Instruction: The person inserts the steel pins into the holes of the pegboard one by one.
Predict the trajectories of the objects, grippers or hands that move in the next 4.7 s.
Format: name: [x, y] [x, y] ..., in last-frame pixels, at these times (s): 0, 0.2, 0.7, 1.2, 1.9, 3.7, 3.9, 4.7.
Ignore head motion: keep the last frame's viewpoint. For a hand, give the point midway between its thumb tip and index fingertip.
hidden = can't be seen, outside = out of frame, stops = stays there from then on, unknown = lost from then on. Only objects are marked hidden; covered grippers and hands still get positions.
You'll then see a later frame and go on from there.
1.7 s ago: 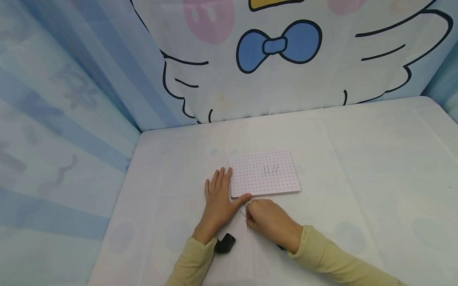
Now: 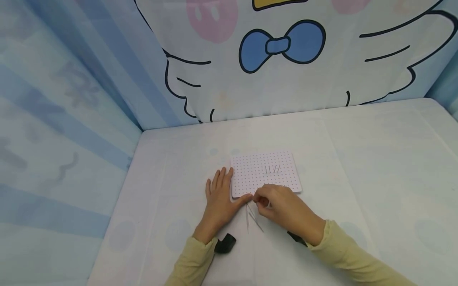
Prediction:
steel pin: [254, 202] [259, 197] [272, 183] [281, 172] [284, 167] stops
right hand: [259, 203] [262, 198] [276, 185] [284, 174] [287, 169] [285, 171] [286, 171] [271, 192]

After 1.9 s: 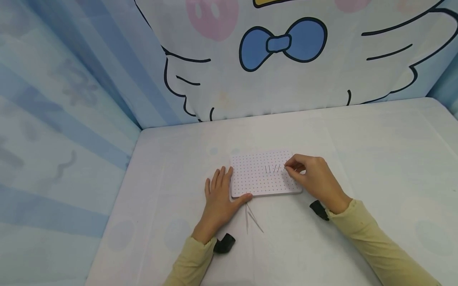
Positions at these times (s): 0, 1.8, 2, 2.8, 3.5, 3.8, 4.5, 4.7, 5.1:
right hand: [287, 169] [285, 170] [286, 170] [270, 192] [253, 214] [252, 217] [258, 217] [258, 214] [258, 211]

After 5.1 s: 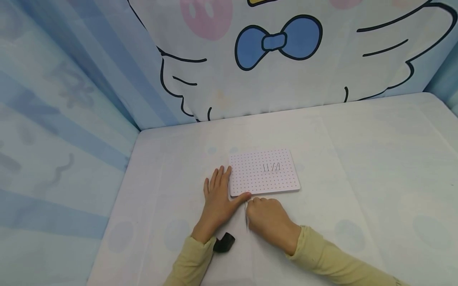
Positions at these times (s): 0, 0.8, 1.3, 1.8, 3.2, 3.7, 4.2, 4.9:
steel pin: [248, 214] [249, 206] [250, 201] [254, 194] [266, 172] stops
right hand: [256, 210] [252, 210] [253, 203] [258, 194] [268, 174] [267, 173] [267, 172] [269, 177]

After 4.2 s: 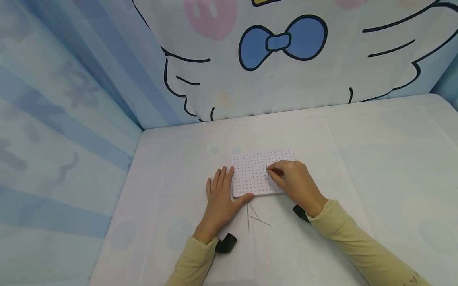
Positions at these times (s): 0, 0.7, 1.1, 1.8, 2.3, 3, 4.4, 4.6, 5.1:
steel pin: [255, 211] [255, 211] [255, 211] [255, 211] [255, 211] [256, 205] [257, 197] [258, 196] [267, 193]
right hand: [270, 173] [272, 178] [267, 188] [259, 200] [256, 207] [264, 208] [264, 205] [265, 202] [272, 196]

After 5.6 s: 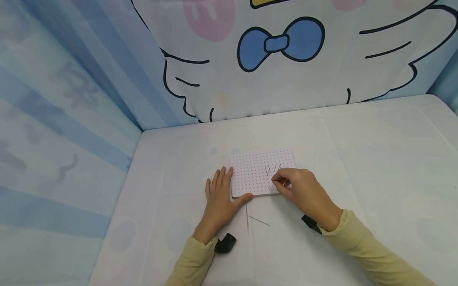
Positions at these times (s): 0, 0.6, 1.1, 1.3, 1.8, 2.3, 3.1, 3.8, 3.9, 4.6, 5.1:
right hand: [275, 184] [274, 177] [273, 176] [273, 176] [273, 175] [276, 175] [264, 197] [257, 219] [257, 219] [262, 215] [262, 214]

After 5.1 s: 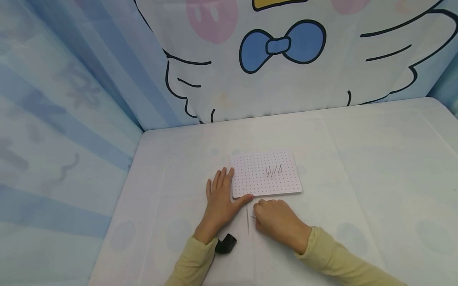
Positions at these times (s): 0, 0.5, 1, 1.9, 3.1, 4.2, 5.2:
steel pin: [255, 218] [255, 218] [255, 215] [262, 202] [277, 174] stops
right hand: [262, 215] [261, 214] [260, 215] [265, 205] [280, 176] [279, 175] [277, 180]

